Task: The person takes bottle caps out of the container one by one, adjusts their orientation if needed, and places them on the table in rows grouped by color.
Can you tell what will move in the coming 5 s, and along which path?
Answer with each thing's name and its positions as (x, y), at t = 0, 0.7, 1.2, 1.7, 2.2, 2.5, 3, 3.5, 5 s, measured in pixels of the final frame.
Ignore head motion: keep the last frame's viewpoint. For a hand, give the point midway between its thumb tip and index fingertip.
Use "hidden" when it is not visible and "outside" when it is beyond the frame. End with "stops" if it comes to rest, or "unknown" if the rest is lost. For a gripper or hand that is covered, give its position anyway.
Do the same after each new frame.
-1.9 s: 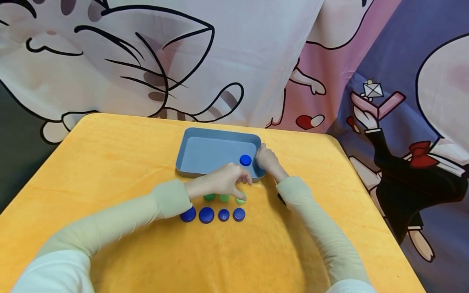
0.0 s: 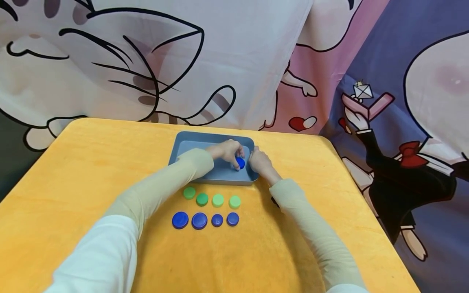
blue bottle cap: (240, 163) (240, 163) (240, 162) (241, 161) (248, 180) (251, 199) (254, 220) (252, 221) (250, 221)
left hand: (241, 163) (241, 165) (241, 162) (243, 165) (251, 182) (254, 203) (252, 224) (253, 226) (166, 152)
right hand: (252, 152) (252, 153) (252, 153) (252, 154) (253, 154) (253, 153) (252, 153) (252, 152) (272, 164)

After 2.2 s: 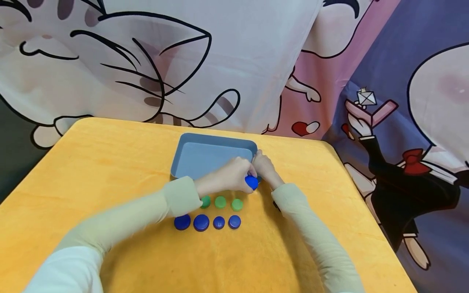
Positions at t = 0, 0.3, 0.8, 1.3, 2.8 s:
blue bottle cap: (251, 182) (254, 201) (256, 223) (254, 224) (252, 224)
left hand: (255, 185) (257, 205) (255, 226) (255, 229) (171, 153)
right hand: (256, 157) (256, 156) (255, 156) (255, 155) (275, 167)

